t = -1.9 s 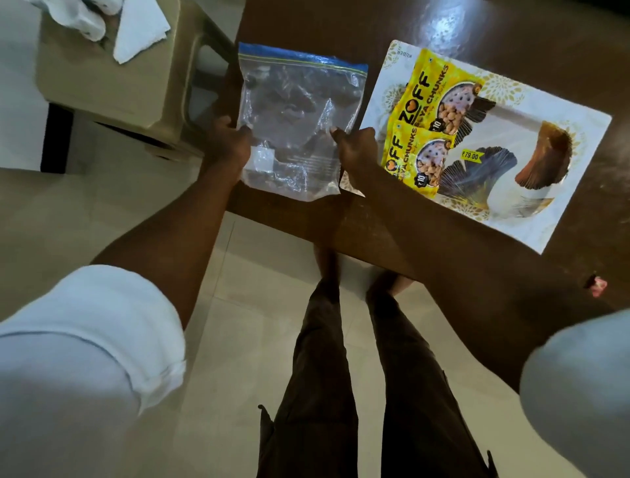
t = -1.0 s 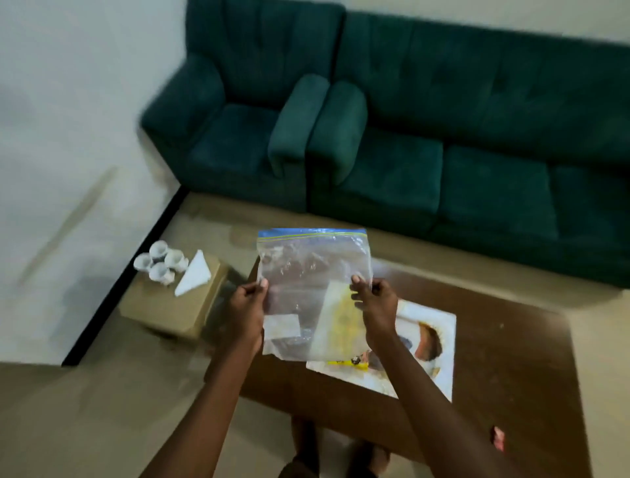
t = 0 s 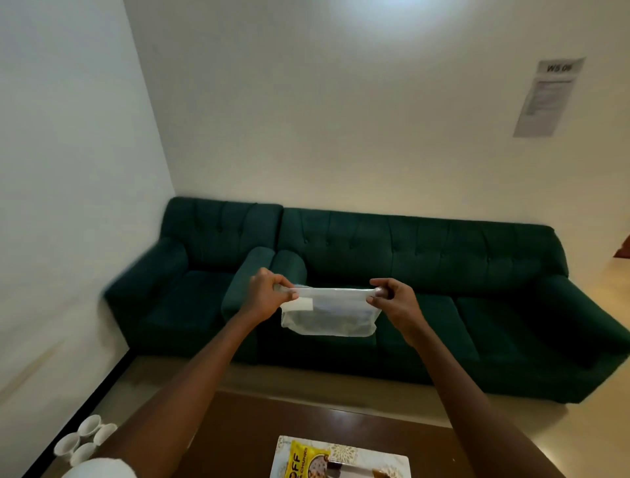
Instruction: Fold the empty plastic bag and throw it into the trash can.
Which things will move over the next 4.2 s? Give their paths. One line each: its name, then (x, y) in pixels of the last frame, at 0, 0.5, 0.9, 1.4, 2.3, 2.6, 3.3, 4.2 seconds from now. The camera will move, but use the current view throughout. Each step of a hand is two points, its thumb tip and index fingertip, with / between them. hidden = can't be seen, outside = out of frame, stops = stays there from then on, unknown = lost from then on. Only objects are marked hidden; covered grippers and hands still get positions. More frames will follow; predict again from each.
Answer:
clear zip bag with blue seal: (331, 310) (336, 329) (349, 325) (350, 329) (372, 329) (370, 320) (375, 315) outside
left hand: (297, 296)/(292, 290) (307, 286)/(303, 285) (324, 304)/(319, 275) (319, 292)/(312, 275) (356, 314)/(361, 320) (348, 330)/(354, 322) (371, 312)/(375, 317) outside
right hand: (369, 301)/(372, 287) (354, 317)/(362, 292) (350, 312)/(350, 310) (358, 313)/(358, 311) (388, 333)/(388, 319) (392, 337)/(384, 325) (413, 348)/(390, 334) outside

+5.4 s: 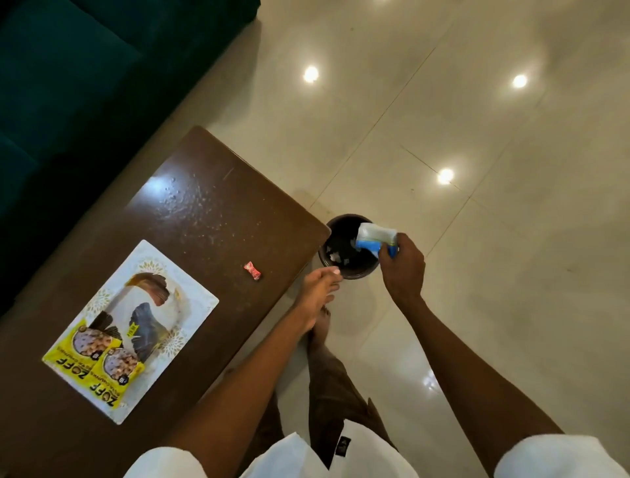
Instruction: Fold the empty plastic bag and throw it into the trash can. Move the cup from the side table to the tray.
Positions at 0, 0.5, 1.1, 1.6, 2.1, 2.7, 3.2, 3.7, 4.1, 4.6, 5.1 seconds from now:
clear zip bag with blue seal: (376, 239) (349, 240) hidden hidden hidden hidden hidden hidden hidden hidden hidden
small white cup: outside outside outside outside outside outside outside outside outside outside (7, 389)
small white cup: outside outside outside outside outside outside outside outside outside outside (73, 339)
left hand: (341, 273)/(342, 272) (325, 306)/(329, 301) (284, 312)/(290, 306) (99, 414)/(104, 410) outside outside outside outside outside outside (53, 372)/(28, 367)
right hand: (383, 246)/(389, 242) (343, 249)/(367, 235) (327, 260)/(339, 251) (209, 336)/(214, 333) outside outside outside outside outside outside (63, 358)/(67, 332)

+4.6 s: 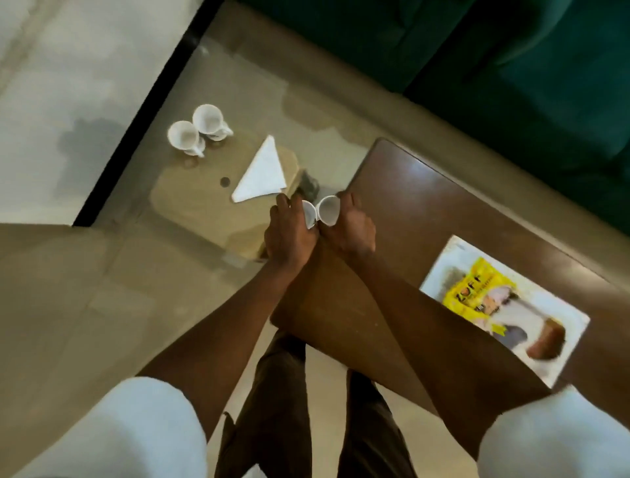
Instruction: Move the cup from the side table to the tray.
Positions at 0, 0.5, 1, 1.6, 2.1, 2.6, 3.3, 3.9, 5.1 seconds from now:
small white cup: (307, 214) (524, 306) (519, 321) (525, 316) stops
small white cup: (329, 210) (543, 321) (537, 329) (539, 323) hidden hidden hidden hidden hidden
small white cup: (184, 137) (184, 137) (184, 137) (184, 137) (184, 137) (184, 137) (184, 137) (195, 134) (320, 74)
small white cup: (210, 120) (210, 120) (210, 120) (210, 120) (210, 120) (210, 120) (210, 120) (212, 125) (371, 68)
left hand: (333, 234)/(317, 207) (530, 328)/(532, 297) (523, 336)/(529, 310) (528, 336)/(532, 304) (592, 334)/(579, 288) unknown
right hand: (332, 228)/(355, 208) (538, 328)/(562, 323) (535, 336)/(554, 332) (530, 329)/(557, 324) (605, 333)/outside unknown

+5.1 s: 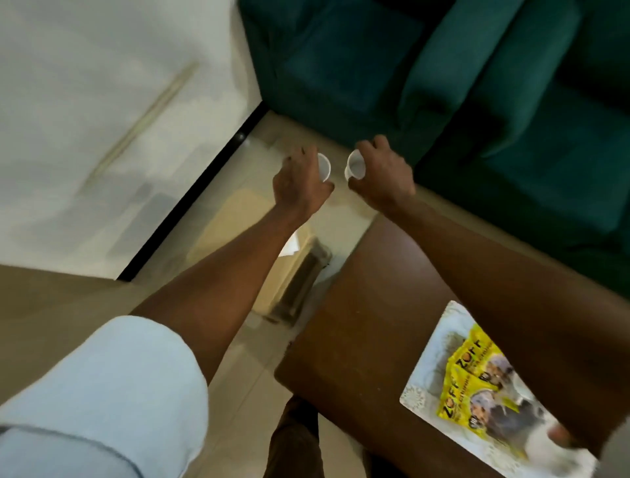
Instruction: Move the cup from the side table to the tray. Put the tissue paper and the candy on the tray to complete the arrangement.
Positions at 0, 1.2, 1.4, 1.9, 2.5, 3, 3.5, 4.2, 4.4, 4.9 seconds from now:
small white cup: (322, 168) outside outside (537, 450) (518, 418) (519, 419) hidden hidden hidden hidden
small white cup: (355, 165) outside outside (565, 461) (539, 431) (544, 437) stops
left hand: (335, 184)/(315, 155) outside outside (543, 474)/(548, 435) (511, 433)/(528, 403) (516, 446)/(528, 403) (445, 375)/(439, 338) (382, 70)/outside outside (117, 157)/(82, 126)
right hand: (351, 181)/(361, 150) outside outside (559, 471)/(582, 455) (529, 435)/(556, 428) (527, 438)/(561, 428) (488, 380)/(509, 367) (527, 47)/outside outside (193, 156)/(194, 77)

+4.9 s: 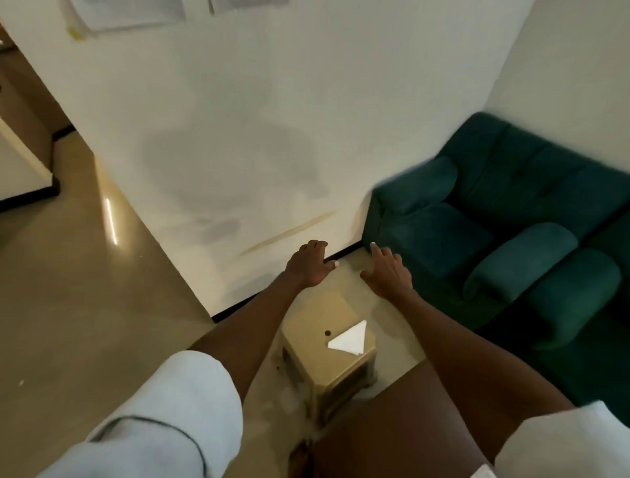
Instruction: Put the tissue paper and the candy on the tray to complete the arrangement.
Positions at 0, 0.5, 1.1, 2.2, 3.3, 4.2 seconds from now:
white folded tissue: (351, 339) (351, 339) (344, 345) outside outside outside
left hand: (334, 265)/(322, 247) (332, 352)/(328, 344) (340, 339)/(336, 335) outside outside outside
right hand: (359, 275)/(373, 246) (346, 341)/(347, 326) (349, 338)/(350, 333) outside outside outside

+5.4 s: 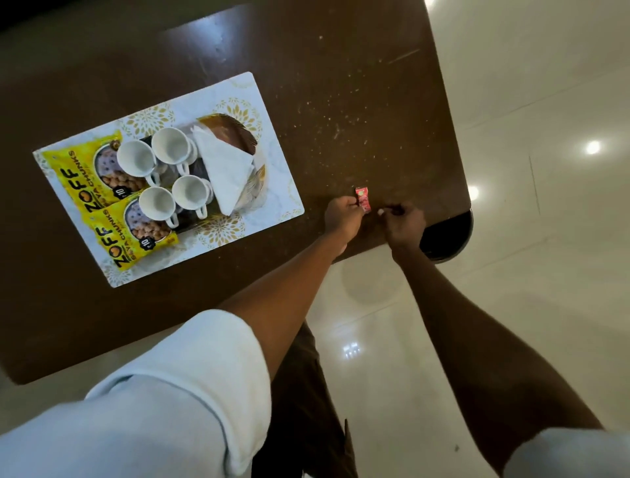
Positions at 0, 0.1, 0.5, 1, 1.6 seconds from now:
red wrapped candy: (362, 199) (363, 197) (363, 194) (300, 162) (266, 150)
left hand: (363, 210)/(356, 202) (363, 209)/(357, 200) (363, 209)/(361, 202) (301, 178)/(301, 168) (281, 178)/(271, 157)
right hand: (383, 211)/(384, 204) (380, 208)/(379, 200) (368, 201)/(371, 196) (306, 168)/(307, 162) (278, 154)/(280, 149)

